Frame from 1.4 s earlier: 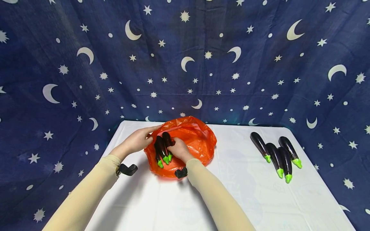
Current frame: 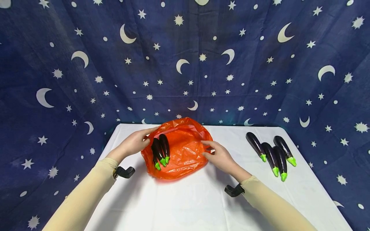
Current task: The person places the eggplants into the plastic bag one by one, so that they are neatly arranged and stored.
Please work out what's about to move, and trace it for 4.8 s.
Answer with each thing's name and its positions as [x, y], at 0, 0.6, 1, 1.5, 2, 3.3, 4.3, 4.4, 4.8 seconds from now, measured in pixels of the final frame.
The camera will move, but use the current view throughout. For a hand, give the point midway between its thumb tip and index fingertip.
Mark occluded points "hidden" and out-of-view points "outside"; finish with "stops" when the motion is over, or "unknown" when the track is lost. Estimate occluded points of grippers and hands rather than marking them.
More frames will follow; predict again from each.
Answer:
dark purple eggplant with green stem: [256, 145] [256, 145] [256, 145] [256, 145] [256, 145] [252, 141] [246, 141] stops
right hand: [203, 148] [229, 147] [245, 144] [258, 140] [259, 142] [257, 140] [250, 139] [250, 140] [252, 142]

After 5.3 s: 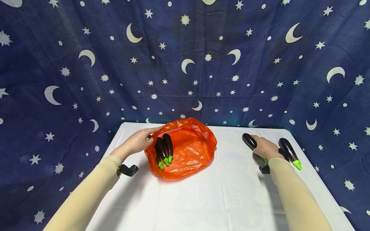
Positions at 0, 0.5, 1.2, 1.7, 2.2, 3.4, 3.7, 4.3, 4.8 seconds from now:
dark purple eggplant with green stem: [253, 144] [252, 144] [250, 138] [244, 135] [235, 134] [198, 146] [188, 144] [180, 141] [179, 141]
right hand: [256, 144] [256, 144] [252, 134] [247, 131] [238, 132] [199, 144] [189, 142] [180, 139] [180, 139]

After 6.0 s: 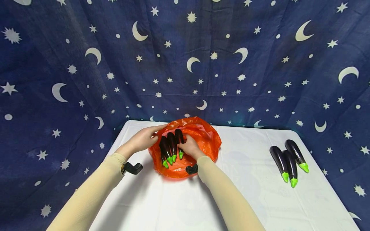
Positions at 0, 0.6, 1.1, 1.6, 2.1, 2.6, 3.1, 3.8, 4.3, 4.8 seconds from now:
right hand: [180, 140] [180, 142] [180, 141] [183, 142] [190, 148] [208, 148] [241, 148] [272, 150] [281, 154] [282, 157]

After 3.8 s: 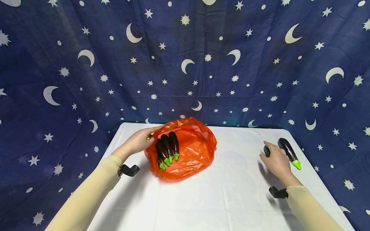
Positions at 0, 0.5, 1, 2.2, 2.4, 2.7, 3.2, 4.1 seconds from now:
dark purple eggplant with green stem: [268, 152] [268, 152] [272, 154] [258, 156] stops
right hand: [265, 149] [274, 152] [276, 155] [264, 154] stops

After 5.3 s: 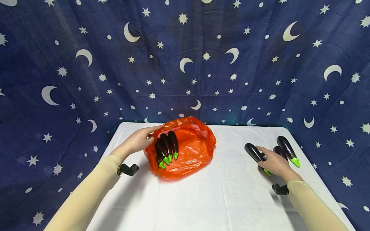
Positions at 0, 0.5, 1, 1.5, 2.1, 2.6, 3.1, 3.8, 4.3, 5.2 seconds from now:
dark purple eggplant with green stem: [257, 155] [257, 155] [257, 155] [257, 156] [255, 150] [243, 144] [228, 144] [211, 144] [202, 145] [192, 144]
right hand: [261, 156] [260, 156] [260, 156] [260, 156] [258, 150] [246, 144] [231, 144] [213, 144] [204, 145] [194, 143]

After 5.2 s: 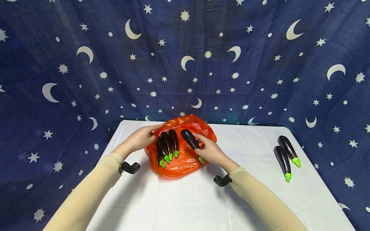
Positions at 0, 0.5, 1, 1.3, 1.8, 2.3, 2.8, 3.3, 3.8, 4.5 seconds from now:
dark purple eggplant with green stem: [193, 143] [187, 143] [184, 140] [184, 138] [182, 137] stops
right hand: [195, 142] [188, 143] [186, 139] [185, 137] [184, 138] [183, 138] [183, 137] [182, 138] [183, 137] [186, 138]

